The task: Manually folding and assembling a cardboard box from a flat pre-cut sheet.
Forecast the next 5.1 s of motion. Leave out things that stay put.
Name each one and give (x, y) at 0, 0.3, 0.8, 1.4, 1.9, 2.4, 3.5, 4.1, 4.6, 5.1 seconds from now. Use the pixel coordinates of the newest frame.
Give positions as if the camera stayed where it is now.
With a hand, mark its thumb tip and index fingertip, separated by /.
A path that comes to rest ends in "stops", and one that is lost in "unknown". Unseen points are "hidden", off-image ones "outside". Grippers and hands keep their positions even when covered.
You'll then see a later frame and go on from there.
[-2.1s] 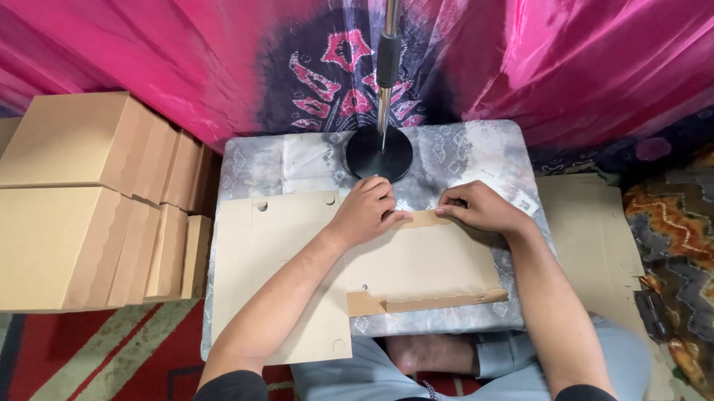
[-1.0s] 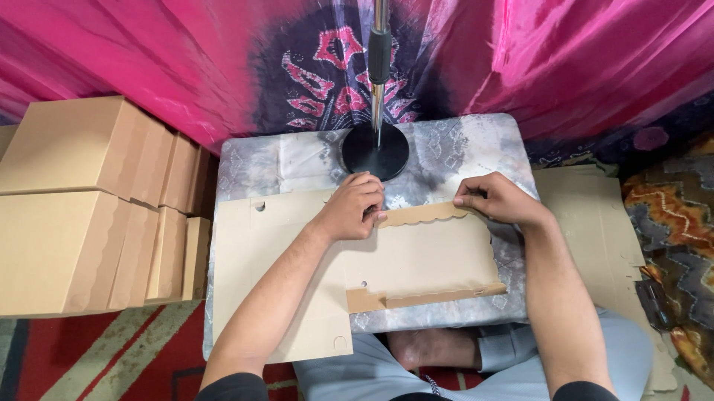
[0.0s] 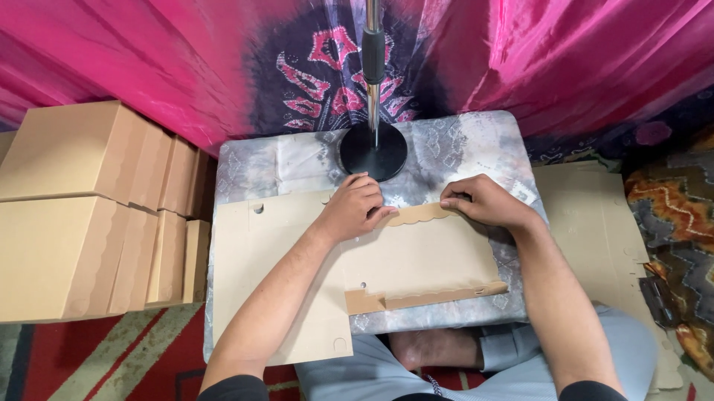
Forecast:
left hand: (396, 209)/(374, 213) (394, 210)/(373, 212) (392, 209)/(372, 210) (395, 209)/(387, 197) (395, 209)/(386, 199) (395, 209)/(386, 200) (395, 209)/(387, 200) (394, 211)/(401, 207) (386, 214)/(415, 210) (391, 213)/(411, 213)
right hand: (441, 202)/(441, 205) (435, 205)/(435, 205) (426, 208)/(430, 196) (436, 204)/(439, 199) (444, 202)/(444, 194) (457, 202)/(457, 192) (437, 202)/(442, 197) (428, 207)/(437, 198) stops

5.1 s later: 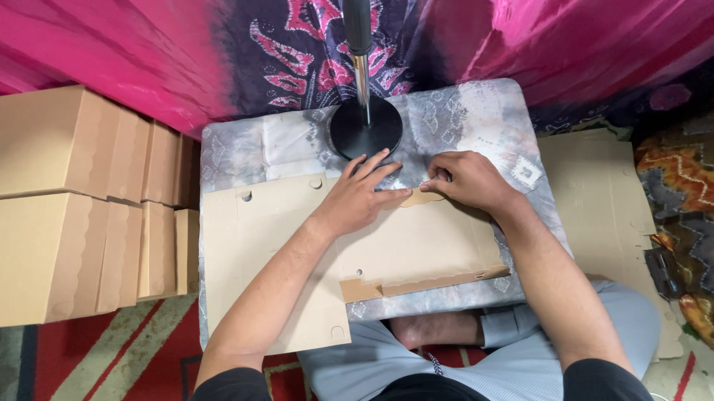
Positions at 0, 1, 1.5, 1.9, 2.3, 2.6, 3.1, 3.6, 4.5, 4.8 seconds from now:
left hand: (386, 195)/(408, 195) (378, 182)/(383, 202) (378, 192)/(405, 194) (379, 194)/(405, 192) (372, 200)/(397, 182) (366, 213)/(334, 160) (367, 214)/(344, 167) (366, 214)/(355, 215) (352, 217)/(346, 205) (356, 214)/(353, 202)
right hand: (424, 188)/(432, 176) (455, 183)/(454, 163) (427, 187)/(430, 171) (429, 189)/(432, 171) (446, 187)/(443, 169) (444, 188)/(442, 170) (445, 188)/(442, 170) (444, 189)/(438, 170) (432, 188)/(432, 174) (432, 187)/(432, 173)

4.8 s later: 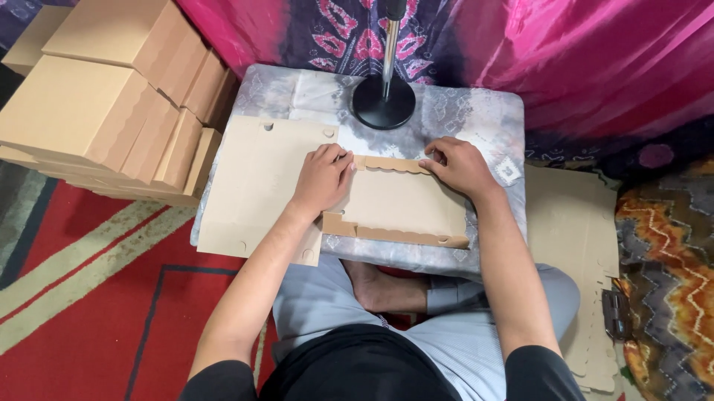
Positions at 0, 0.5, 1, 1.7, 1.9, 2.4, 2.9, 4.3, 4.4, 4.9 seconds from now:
left hand: (352, 167)/(353, 159) (343, 167)/(342, 156) (345, 173)/(347, 160) (334, 173)/(339, 164) (343, 169)/(349, 160) (345, 172)/(355, 162) (346, 173)/(351, 165) (345, 169)/(340, 163) (345, 170)/(339, 164) (343, 177)/(341, 160)

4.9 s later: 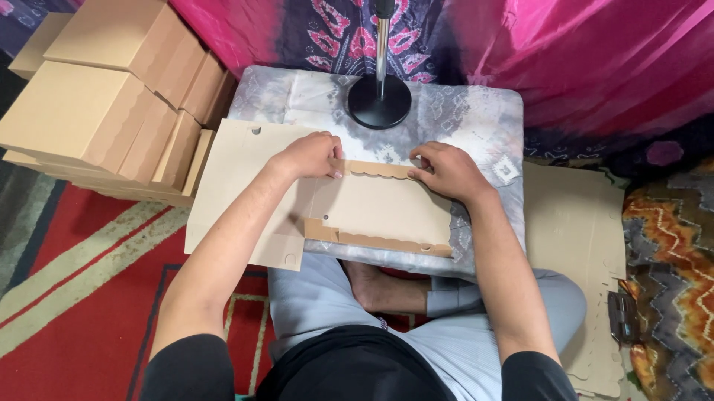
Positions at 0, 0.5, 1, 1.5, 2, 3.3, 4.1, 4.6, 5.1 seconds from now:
left hand: (339, 177)/(337, 160) (339, 177)/(338, 171) (365, 175)/(365, 180) (378, 176)/(381, 177) (377, 177)/(382, 177) (343, 151)/(349, 149) (298, 141)/(302, 129) (299, 153)/(309, 135) (312, 154)/(321, 145)
right hand: (412, 172)/(410, 157) (408, 187)/(405, 166) (392, 225)/(389, 221) (386, 181)/(383, 179) (386, 179)/(378, 178) (375, 179)/(375, 175) stops

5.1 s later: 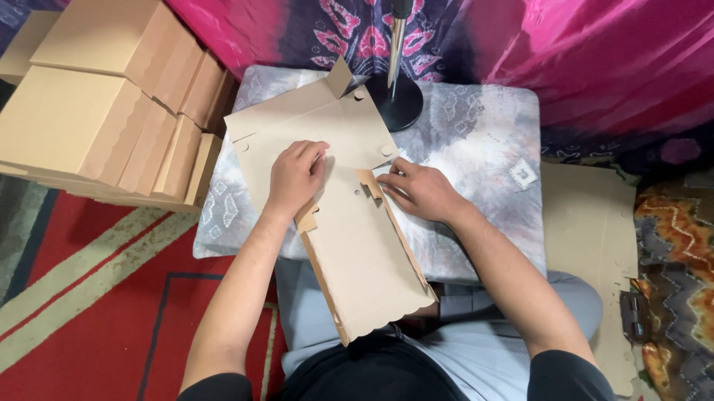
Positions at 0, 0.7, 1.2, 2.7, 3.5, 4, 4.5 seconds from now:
left hand: (318, 160)/(327, 151) (341, 163)/(342, 147) (343, 165)/(342, 147) (371, 188)/(371, 175) (365, 185)/(360, 175) stops
right hand: (386, 190)/(381, 181) (383, 188)/(376, 180) (382, 188)/(376, 180) (382, 186)/(382, 183) (370, 182)/(381, 185) (373, 185)/(384, 189) (379, 187)/(383, 187)

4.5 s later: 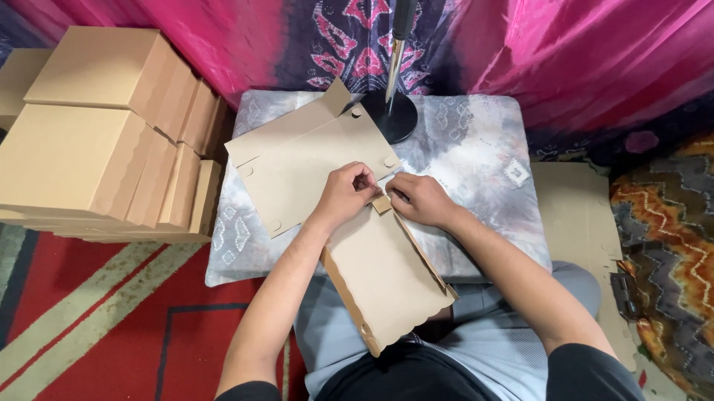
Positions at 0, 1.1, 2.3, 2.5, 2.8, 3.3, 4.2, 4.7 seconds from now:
pre-cut cardboard box sheet: (346, 217) (344, 213) (342, 211) (342, 209) (338, 202) stops
left hand: (375, 190)/(372, 186) (378, 181)/(378, 175) (380, 174)/(378, 152) (385, 174)/(384, 139) (381, 169)/(377, 128) (361, 150)/(355, 121) stops
right hand: (390, 195)/(392, 194) (390, 192)/(399, 195) (403, 212)/(390, 202) (406, 217)/(393, 205) (395, 211)/(382, 192) (389, 194)/(371, 170) (384, 241)/(385, 200) (371, 233)/(368, 191)

